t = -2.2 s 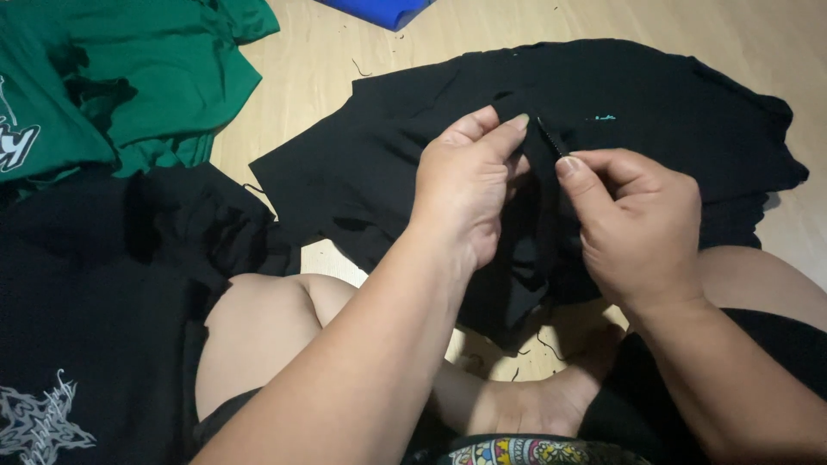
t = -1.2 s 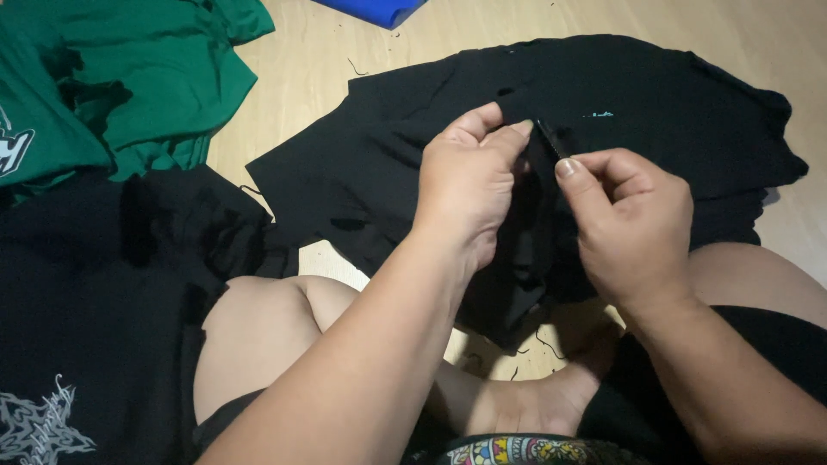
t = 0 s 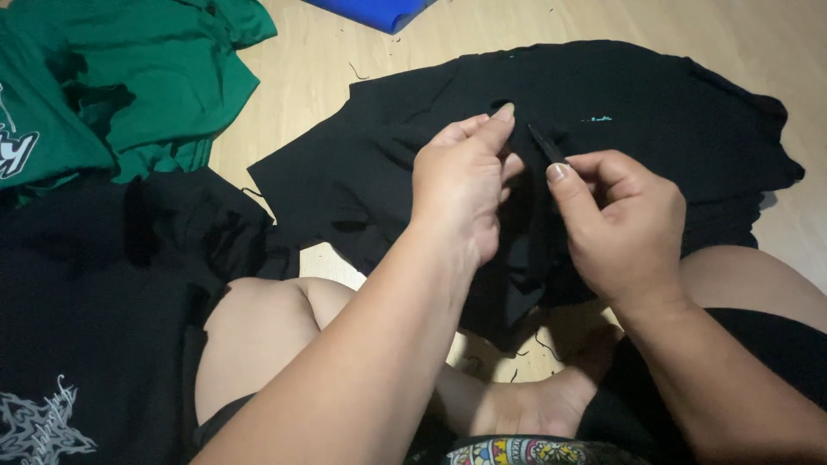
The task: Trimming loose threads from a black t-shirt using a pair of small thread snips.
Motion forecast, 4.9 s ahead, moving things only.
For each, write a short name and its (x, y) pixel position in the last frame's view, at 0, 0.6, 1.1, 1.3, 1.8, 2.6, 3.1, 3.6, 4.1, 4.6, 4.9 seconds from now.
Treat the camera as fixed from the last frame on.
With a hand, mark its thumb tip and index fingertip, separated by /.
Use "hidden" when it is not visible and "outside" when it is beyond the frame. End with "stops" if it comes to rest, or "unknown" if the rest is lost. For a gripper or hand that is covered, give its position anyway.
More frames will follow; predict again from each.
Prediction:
black t-shirt with small teal logo: (531, 196) (534, 195) (536, 195) (534, 196) (534, 195) (536, 197) (531, 195) (502, 200) stops
small black thread snips: (549, 150) (554, 143) (578, 131) (554, 147) (547, 142) (590, 121) (565, 102) (547, 122) (558, 118) (604, 85) (551, 167)
left hand: (505, 112)/(506, 123) (519, 117)/(521, 122) (514, 117)/(511, 126) (506, 114)/(508, 120) (507, 115)/(509, 121) (510, 118)/(512, 125) (503, 124)/(512, 129) (443, 110)/(462, 107) (422, 101)/(441, 108) (492, 149)/(466, 166) (433, 161)/(428, 167)
right hand: (562, 175)/(559, 174) (570, 168)/(553, 175) (597, 149)/(570, 167) (570, 173)/(552, 183) (564, 169)/(553, 177) (607, 140)/(574, 157) (545, 136)/(539, 139) (516, 168)/(522, 134) (549, 140)/(536, 138) (555, 121)/(562, 102) (552, 203)/(543, 172)

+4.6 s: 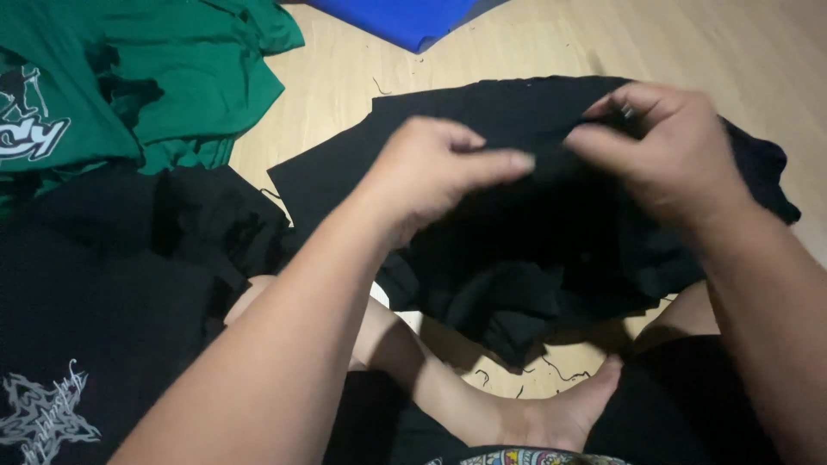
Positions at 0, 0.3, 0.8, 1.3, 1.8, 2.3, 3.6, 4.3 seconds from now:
black t-shirt with small teal logo: (523, 220) (518, 221) (510, 216) (514, 216) (525, 216) (557, 215) (543, 211) (523, 226)
small black thread snips: (625, 114) (568, 188) (564, 219) (578, 176) (597, 194) (643, 159) (642, 135) (609, 197)
left hand: (519, 165)/(491, 180) (457, 174)/(451, 179) (456, 191)/(453, 198) (416, 171)/(420, 178) (452, 173)/(448, 177) (539, 217)/(509, 213) (474, 212)/(469, 219) (430, 185)/(431, 194)
right hand: (578, 144)/(584, 126) (567, 223)/(559, 192) (568, 247)/(552, 224) (572, 203)/(572, 178) (568, 232)/(566, 220) (610, 188)/(615, 184) (612, 186)/(609, 169) (598, 232)/(595, 226)

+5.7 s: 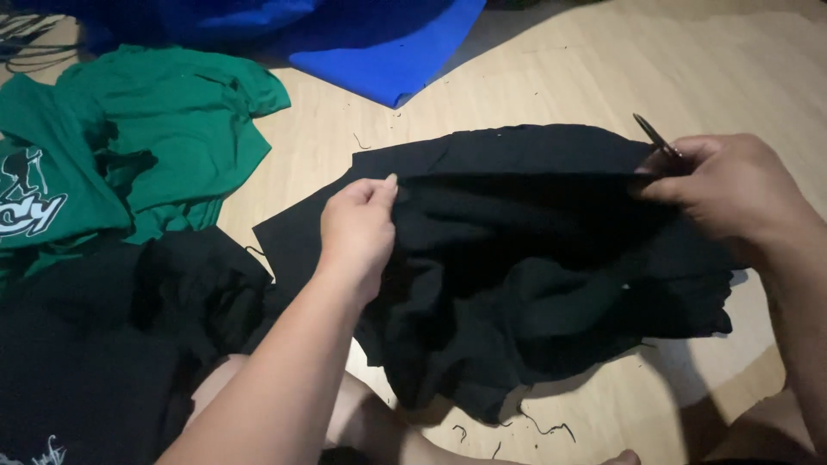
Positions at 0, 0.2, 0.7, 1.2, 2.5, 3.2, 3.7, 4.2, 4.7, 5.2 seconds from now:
black t-shirt with small teal logo: (498, 258) (505, 256) (544, 262) (530, 248) (522, 251) (537, 256) (528, 242) stops
small black thread snips: (664, 146) (672, 163) (677, 115) (707, 151) (687, 140) (711, 102) (625, 141) (610, 153) (591, 213) (625, 181)
left hand: (388, 182)/(400, 198) (376, 186)/(388, 204) (591, 204)/(561, 171) (503, 162)/(503, 157) (511, 219)/(506, 223) (561, 216)/(554, 253) (451, 105)/(531, 118) (500, 127)/(522, 138) (464, 121)/(494, 124) (450, 109)/(484, 104)
right hand: (645, 195)/(641, 183) (644, 201)/(636, 195) (649, 147)/(638, 153) (674, 188)/(664, 175) (631, 184)/(635, 159) (652, 126)/(669, 106) (580, 164)/(579, 151) (574, 171)/(569, 170) (538, 213)/(588, 199) (588, 190)/(593, 180)

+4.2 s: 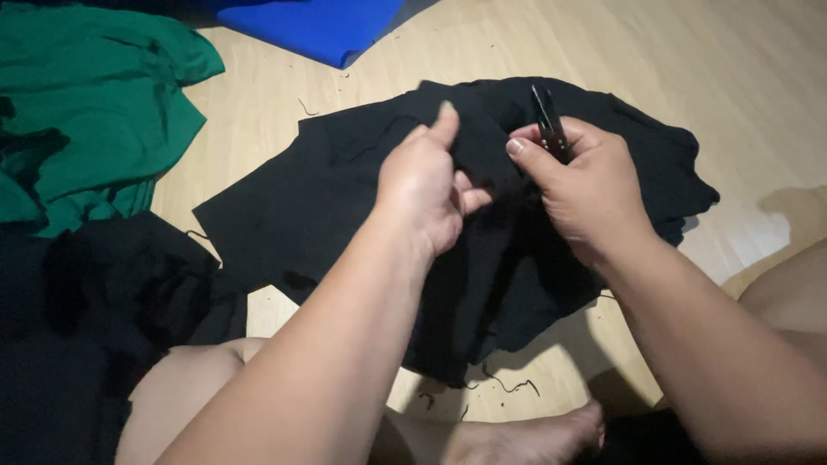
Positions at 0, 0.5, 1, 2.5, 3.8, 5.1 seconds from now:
black t-shirt with small teal logo: (478, 226) (477, 226) (476, 224) (491, 233) (493, 237) (495, 240)
small black thread snips: (550, 129) (536, 191) (566, 157) (560, 147) (536, 196) (537, 209)
left hand: (442, 106)/(466, 118) (403, 101)/(436, 105) (388, 88)/(424, 83) (493, 148)/(498, 156) (482, 170)/(475, 167) (495, 179)/(478, 176)
right hand: (518, 149)/(513, 149) (485, 194)/(532, 177) (532, 167)/(536, 157) (554, 184)/(537, 156) (546, 215)/(545, 198) (557, 223)/(536, 229)

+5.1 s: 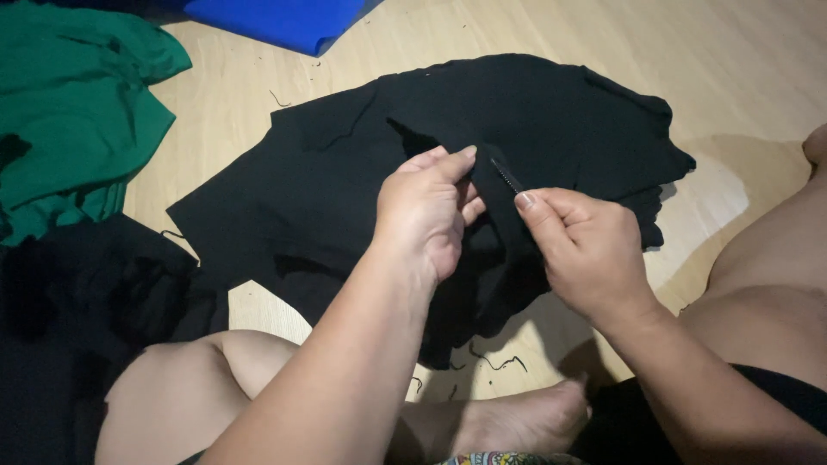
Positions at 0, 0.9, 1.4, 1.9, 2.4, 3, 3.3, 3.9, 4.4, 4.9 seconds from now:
black t-shirt with small teal logo: (472, 217) (473, 213) (476, 215) (472, 213) (478, 210) (480, 207) (478, 209) (483, 211) stops
small black thread snips: (513, 183) (507, 202) (507, 187) (504, 191) (505, 184) (512, 176) (516, 189) (506, 182) (509, 188) (513, 185)
right hand: (533, 197)/(512, 204) (527, 212)/(515, 214) (530, 203)/(518, 205) (530, 205)/(514, 212) (523, 198)/(514, 197) (533, 195)/(523, 191) (528, 204)/(521, 201) (519, 202)/(516, 197) (530, 202)/(516, 206) (540, 198)/(515, 206)

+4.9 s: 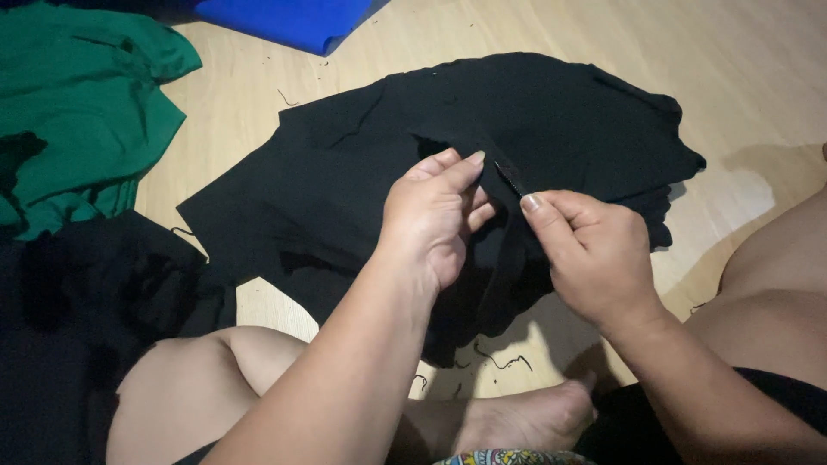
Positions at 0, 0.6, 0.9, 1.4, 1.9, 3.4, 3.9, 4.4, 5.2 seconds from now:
black t-shirt with small teal logo: (491, 211) (493, 210) (494, 209) (490, 210) (492, 215) (480, 204) (476, 198) (474, 199) (486, 203)
small black thread snips: (517, 185) (519, 183) (519, 182) (523, 182) (526, 173) (525, 166) (523, 145) (522, 146) (530, 143)
left hand: (481, 154)/(467, 154) (487, 162)/(471, 161) (482, 156)/(472, 158) (488, 150)/(454, 134) (502, 160)/(467, 134) (476, 111)/(459, 128) (487, 122)/(469, 112) (493, 126)/(427, 89) (499, 145)/(441, 99)
right hand: (544, 197)/(519, 205) (547, 196)/(522, 207) (548, 200)/(520, 210) (552, 201)/(537, 205) (553, 191)/(535, 196) (550, 185)/(538, 186) (548, 164)/(535, 167) (549, 165)/(533, 163) (557, 162)/(542, 164)

